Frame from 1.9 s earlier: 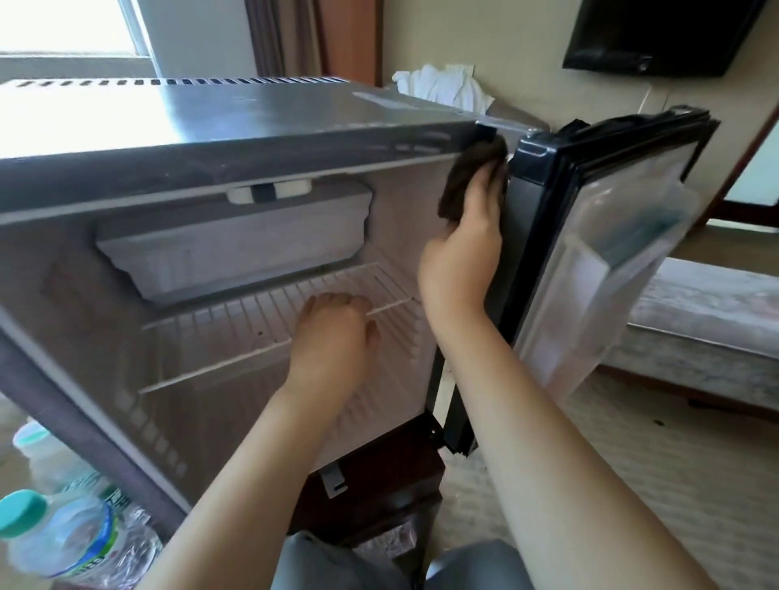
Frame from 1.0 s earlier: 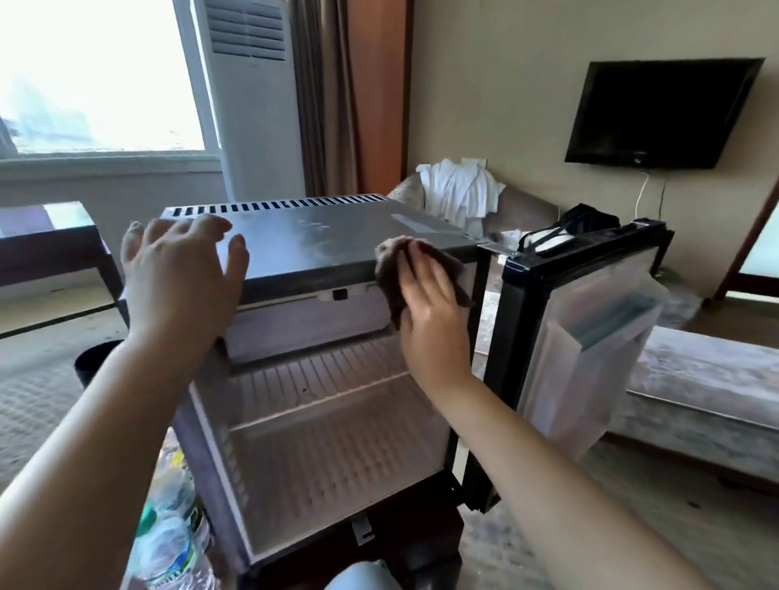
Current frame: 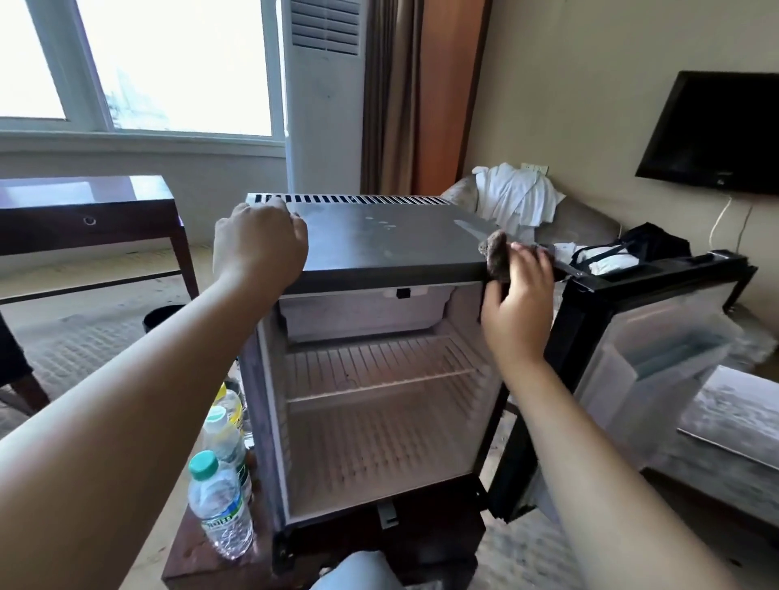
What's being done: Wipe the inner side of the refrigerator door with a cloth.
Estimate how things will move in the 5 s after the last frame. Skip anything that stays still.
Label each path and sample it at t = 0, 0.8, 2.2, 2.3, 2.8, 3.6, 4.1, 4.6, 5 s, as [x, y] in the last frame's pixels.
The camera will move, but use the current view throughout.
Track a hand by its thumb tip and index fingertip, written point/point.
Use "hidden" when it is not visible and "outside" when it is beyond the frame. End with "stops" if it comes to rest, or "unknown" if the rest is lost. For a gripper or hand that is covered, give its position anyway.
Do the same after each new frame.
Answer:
brown cleaning cloth: [499, 255] [369, 269] [228, 364] [229, 374] [239, 375] [245, 349] [240, 457] [278, 535] [263, 401]
left hand: [288, 206]/[273, 215] [285, 203]/[280, 220] [159, 320]/[201, 293] [160, 324]/[206, 309] [213, 332]/[218, 328] [199, 308]/[194, 305] [215, 420]/[218, 413] [241, 478]/[248, 462] [212, 527]/[223, 516]
right hand: [503, 282]/[511, 253] [365, 290]/[350, 253] [259, 320]/[250, 307] [265, 344]/[258, 331] [269, 335]/[260, 323] [258, 289]/[242, 278] [274, 418]/[251, 408] [288, 483]/[280, 431] [270, 369]/[252, 335]

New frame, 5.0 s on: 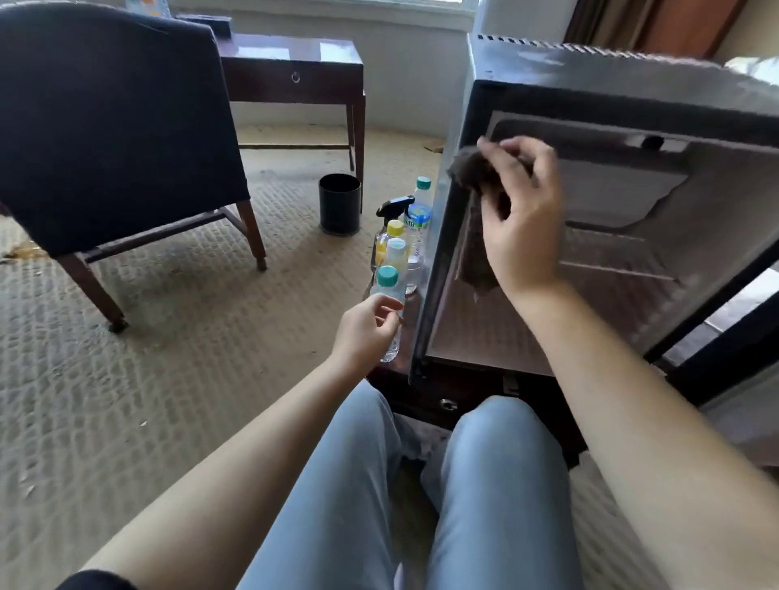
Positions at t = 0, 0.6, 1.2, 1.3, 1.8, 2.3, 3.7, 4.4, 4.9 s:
brown cleaning cloth: [477, 213] [423, 336] [442, 363] [440, 367] [433, 378] [424, 392] [515, 382] [525, 384] [584, 367]
left hand: [394, 316]/[404, 312] [391, 336]/[399, 338] [385, 338]/[394, 339] [386, 337]/[396, 338] [385, 340]/[397, 341] [391, 339]/[401, 340] [442, 352]/[455, 357] [477, 365]/[487, 371] [493, 363]/[502, 368]
right hand: [493, 184]/[489, 144] [439, 316]/[425, 292] [415, 363]/[408, 354] [415, 371]/[408, 356] [437, 385]/[440, 370] [428, 394]/[424, 384] [523, 390]/[517, 378] [536, 389]/[526, 379] [575, 379]/[594, 362]

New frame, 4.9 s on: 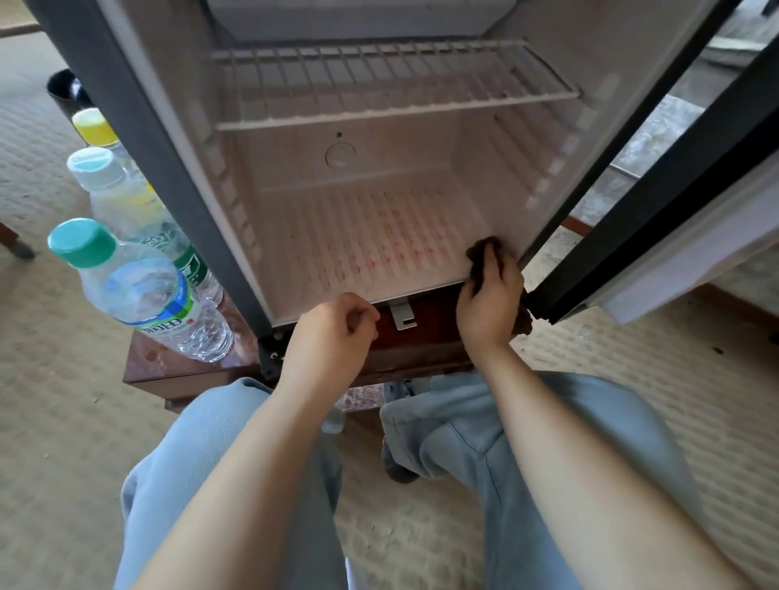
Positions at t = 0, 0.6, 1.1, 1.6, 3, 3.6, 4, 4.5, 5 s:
brown cleaning cloth: [483, 258] [411, 303] [380, 373] outside hidden outside outside outside outside
mini refrigerator door: [682, 213] [682, 213] [682, 213] [682, 213] outside outside outside outside outside
left hand: [366, 310]/[381, 314] [352, 310]/[353, 291] [354, 356]/[357, 349] outside unknown
right hand: [476, 276]/[492, 246] [415, 307]/[418, 269] [388, 400]/[392, 348] outside unknown

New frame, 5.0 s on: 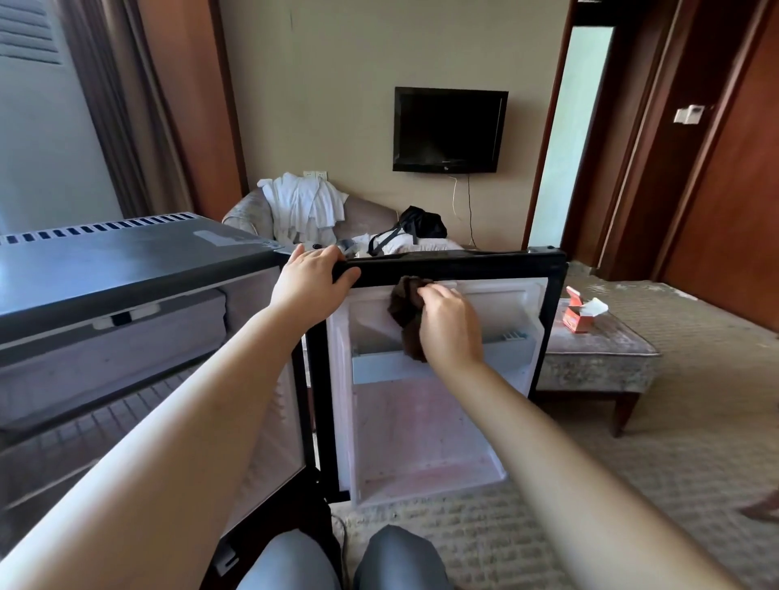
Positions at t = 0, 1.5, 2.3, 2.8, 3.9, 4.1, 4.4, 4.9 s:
brown cleaning cloth: [409, 314] [473, 382] [490, 376] [459, 329] [428, 342] [525, 344] [491, 342] [367, 344]
mini refrigerator door: [432, 373] [436, 391] [433, 382] [433, 385] [434, 391] [435, 387] [437, 384] [429, 363]
left hand: [354, 262]/[339, 260] [397, 278]/[397, 264] [399, 276]/[397, 256] [391, 281]/[398, 252] [388, 286]/[397, 258] [384, 291]/[399, 255] [283, 278]/[306, 253] [241, 312]/[263, 299]
right hand: [430, 316]/[419, 304] [474, 315]/[466, 298] [504, 323]/[478, 302] [477, 326]/[462, 305] [453, 259]/[447, 261] [533, 259]/[529, 269] [472, 247]/[468, 252] [332, 243]/[330, 247]

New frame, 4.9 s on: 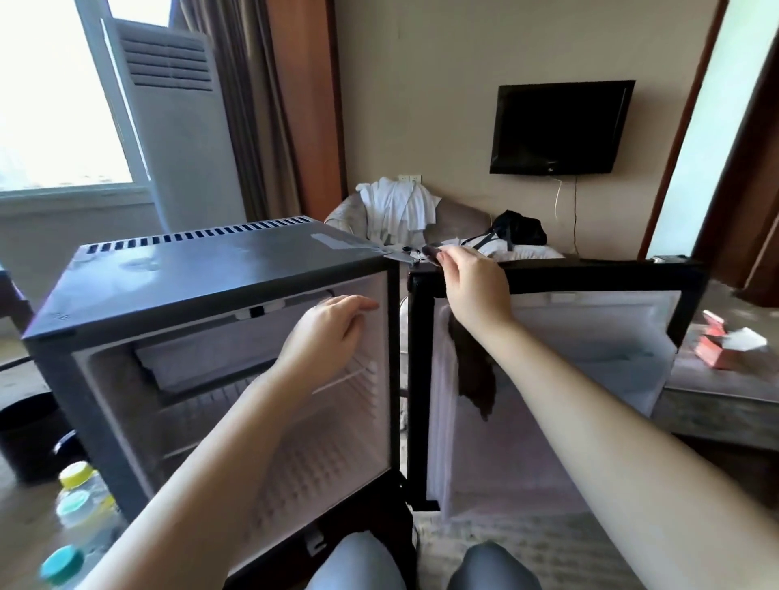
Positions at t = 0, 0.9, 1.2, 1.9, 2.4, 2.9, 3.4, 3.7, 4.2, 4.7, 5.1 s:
brown cleaning cloth: [472, 359] [472, 384] [477, 382] [472, 510] [466, 502] [589, 418] [513, 393] [653, 372] [545, 433] [655, 450] [629, 449]
mini refrigerator door: [542, 383] [542, 383] [542, 383] [542, 383] [542, 383] [542, 383] [540, 386] [537, 388] [545, 402] [549, 411] [546, 417]
left hand: [354, 314]/[374, 303] [402, 339]/[417, 329] [385, 345]/[398, 339] [455, 417]/[458, 400] [467, 407]/[475, 404] [454, 362]/[460, 343] [449, 387]/[459, 366] [452, 383]/[459, 369] [490, 381]/[487, 380] [510, 381]/[492, 384] [495, 374]/[487, 386]
right hand: [444, 251]/[440, 254] [449, 312]/[444, 301] [454, 304]/[449, 295] [463, 419]/[455, 399] [466, 476]/[472, 437] [611, 350]/[622, 354] [509, 378]/[493, 355] [604, 363]/[595, 351] [521, 385]/[502, 372] [679, 415]/[671, 386] [638, 429]/[629, 413]

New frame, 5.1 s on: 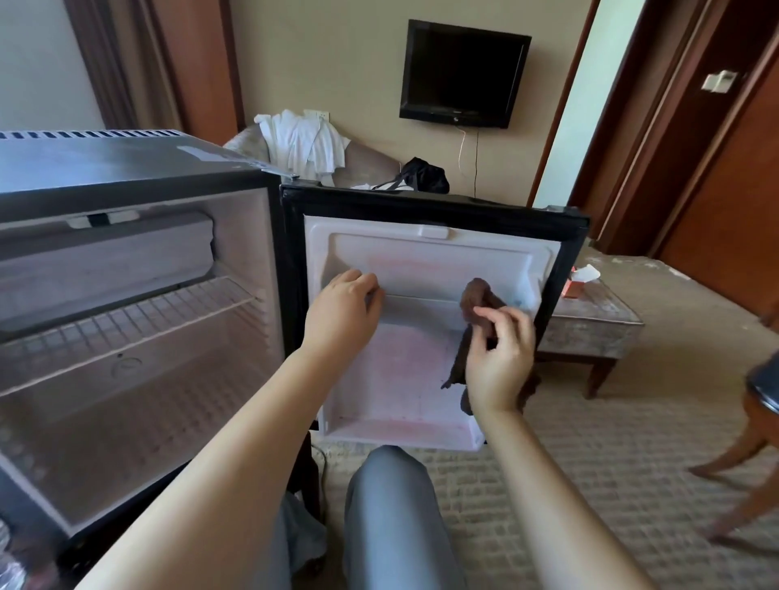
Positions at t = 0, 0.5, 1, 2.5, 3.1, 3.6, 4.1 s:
brown cleaning cloth: [477, 341] [506, 358] [336, 347] [426, 286] [428, 298] [475, 300] [363, 289]
left hand: [371, 285]/[365, 297] [374, 277]/[366, 297] [356, 263]/[350, 279] [330, 308]/[338, 288] [333, 308]/[332, 298] [333, 310]/[334, 298] [328, 312]/[338, 290]
right hand: [485, 325]/[479, 312] [520, 348]/[517, 333] [361, 338]/[347, 326] [413, 243]/[408, 253] [435, 262]/[418, 265] [507, 273]/[492, 263] [357, 270]/[353, 258]

